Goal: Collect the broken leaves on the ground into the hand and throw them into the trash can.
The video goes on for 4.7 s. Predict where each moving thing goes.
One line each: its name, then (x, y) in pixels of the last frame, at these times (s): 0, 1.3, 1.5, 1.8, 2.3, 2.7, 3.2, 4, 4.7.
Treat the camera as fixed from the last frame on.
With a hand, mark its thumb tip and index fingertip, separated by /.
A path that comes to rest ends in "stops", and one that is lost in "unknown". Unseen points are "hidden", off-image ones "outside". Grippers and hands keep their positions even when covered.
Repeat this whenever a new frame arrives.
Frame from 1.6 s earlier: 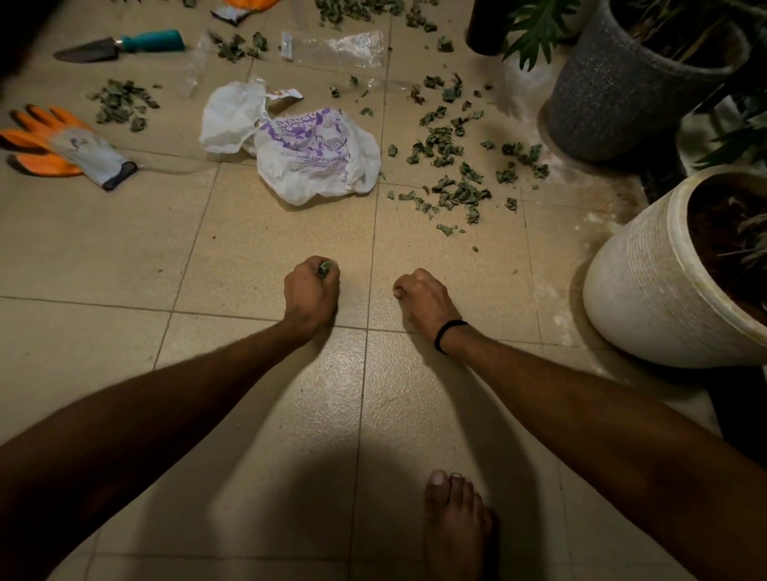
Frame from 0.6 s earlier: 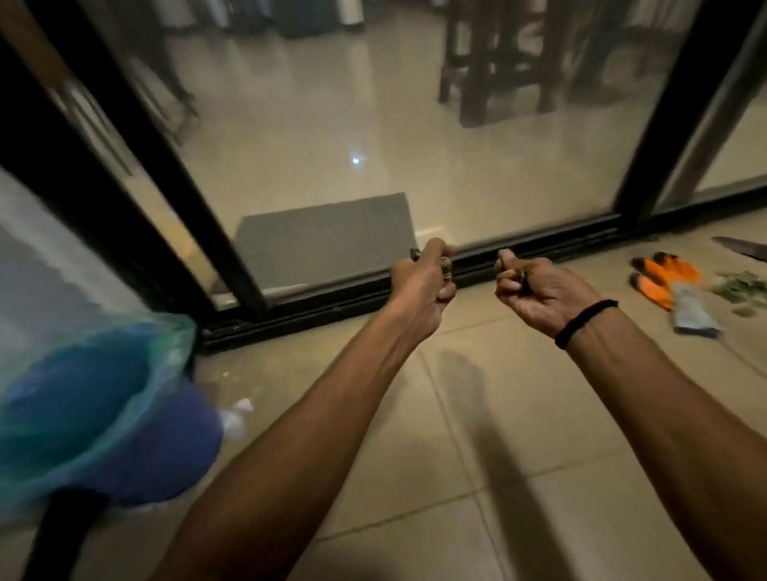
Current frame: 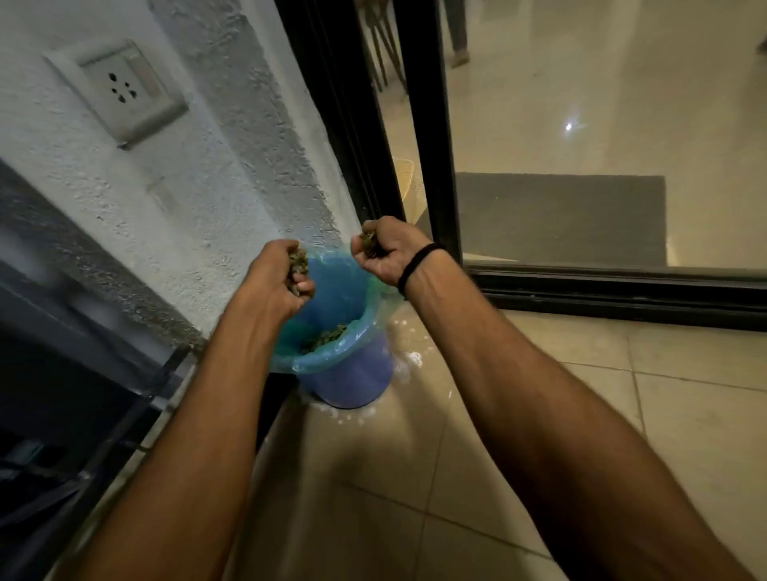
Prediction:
left hand: (300, 250)/(300, 254) outside outside unknown
right hand: (361, 232)/(360, 231) outside outside unknown

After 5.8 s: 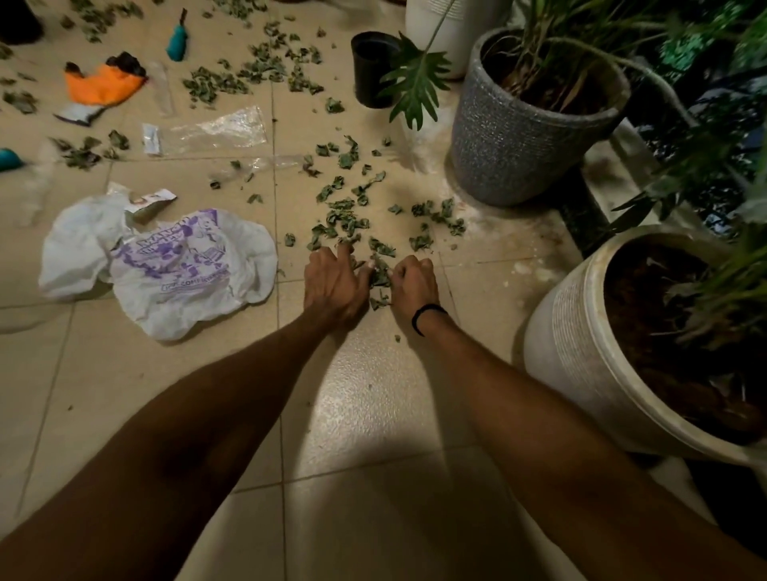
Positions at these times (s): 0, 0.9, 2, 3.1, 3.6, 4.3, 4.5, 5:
bunch of broken green leaves: (369, 271) (381, 253) hidden hidden hidden hidden hidden hidden
bunch of broken green leaves: (436, 222) (436, 222) (440, 219) (450, 223) (463, 228) (453, 237) hidden hidden
left hand: (370, 259)/(348, 253) (370, 232)/(373, 245) (381, 244)/(380, 242) (422, 213)/(396, 203) (412, 207)/(402, 211) (440, 207)/(427, 204) (445, 220)/(428, 213) (406, 209)/(405, 204)
right hand: (400, 271)/(401, 272) (418, 245)/(422, 248) (430, 239)/(435, 227) (451, 227)/(462, 225) (466, 220)/(472, 223) (464, 235)/(469, 228) (479, 233)/(482, 226) (438, 201)/(458, 194)

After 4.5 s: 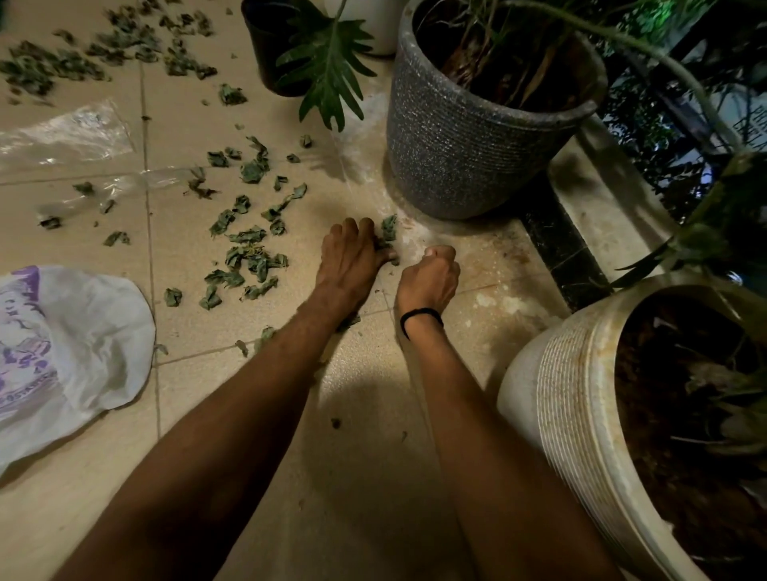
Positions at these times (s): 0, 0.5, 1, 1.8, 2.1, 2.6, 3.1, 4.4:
bunch of broken green leaves: hidden hidden hidden (388, 254) (376, 250) (418, 285) (346, 255) hidden
left hand: (387, 246)/(366, 237) (337, 236)/(335, 228) (331, 202)/(325, 248) (387, 249)/(380, 254) (376, 252)/(380, 255) (425, 281)/(414, 287) (351, 257)/(356, 271) (316, 274)/(303, 264)
right hand: (431, 263)/(434, 251) (378, 221)/(402, 209) (443, 223)/(441, 228) (402, 280)/(416, 281) (444, 291)/(455, 280) (470, 303)/(477, 291) (421, 285)/(410, 297) (344, 235)/(341, 261)

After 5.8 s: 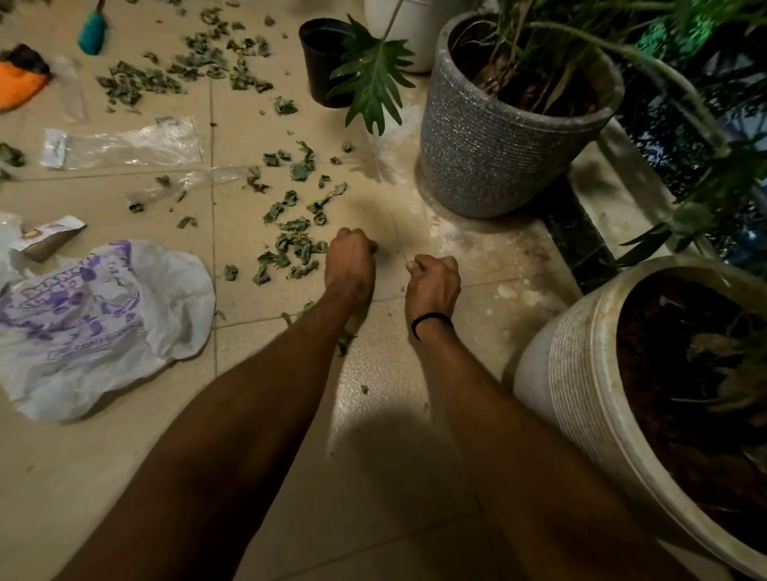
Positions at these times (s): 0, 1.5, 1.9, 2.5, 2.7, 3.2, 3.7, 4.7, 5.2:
bunch of broken green leaves: (372, 247) (310, 325) (279, 298) (294, 304) (299, 314) (316, 334) (262, 314) (247, 310) (275, 314)
bunch of broken green leaves: hidden (353, 286) (331, 287) (339, 309) (341, 317) (348, 337) hidden hidden (365, 309)
left hand: (366, 248)/(364, 248) (314, 325)/(306, 313) (297, 302)/(287, 299) (304, 299)/(298, 311) (298, 312)/(291, 303) (317, 331)/(300, 327) (266, 306)/(268, 321) (267, 309)/(251, 312) (287, 304)/(288, 331)
right hand: (420, 265)/(417, 263) (362, 296)/(352, 286) (328, 285)/(344, 279) (372, 302)/(364, 326) (348, 315)/(360, 326) (348, 334)/(366, 326) (331, 340)/(342, 321) (349, 286)/(359, 283) (353, 316)/(358, 306)

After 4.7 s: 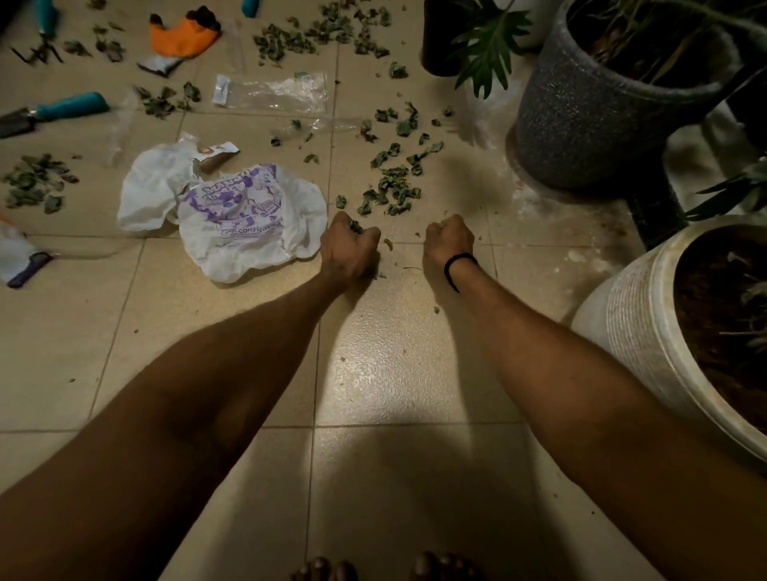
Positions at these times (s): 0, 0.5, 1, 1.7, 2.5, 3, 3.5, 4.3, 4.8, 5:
bunch of broken green leaves: (356, 228) (375, 237) (383, 248) (351, 226) (380, 279) (395, 277) (424, 294) (405, 278) (373, 245) (285, 209)
bunch of broken green leaves: hidden (448, 246) hidden hidden (462, 282) hidden hidden hidden hidden hidden
left hand: (371, 229)/(358, 231) (386, 229)/(383, 253) (398, 248)/(386, 248) (353, 217)/(357, 234) (379, 276)/(377, 274) (388, 277)/(390, 267) (423, 294)/(418, 284) (402, 283)/(394, 272) (367, 250)/(365, 247) (279, 218)/(278, 216)
right hand: (437, 225)/(444, 226) (437, 250)/(441, 244) (444, 244)/(437, 241) (445, 263)/(443, 264) (448, 280)/(449, 287) (436, 316)/(431, 306) (491, 351)/(493, 333) (474, 359)/(459, 337) (395, 271)/(397, 253) (340, 245)/(334, 226)

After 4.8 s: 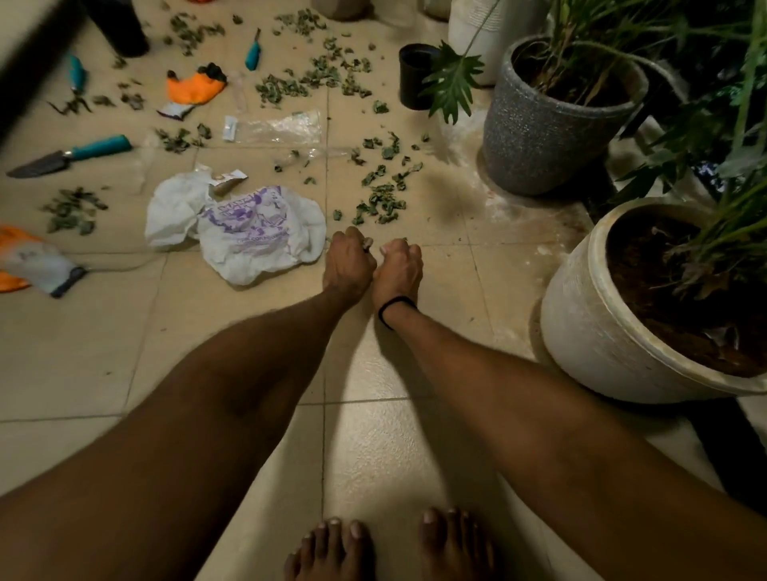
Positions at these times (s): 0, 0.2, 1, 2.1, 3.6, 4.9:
bunch of broken green leaves: (366, 244) (291, 216) hidden hidden hidden hidden
left hand: (361, 249)/(358, 247) (286, 223)/(284, 222) unknown
right hand: (385, 264)/(386, 249) (337, 243)/(332, 228) outside unknown

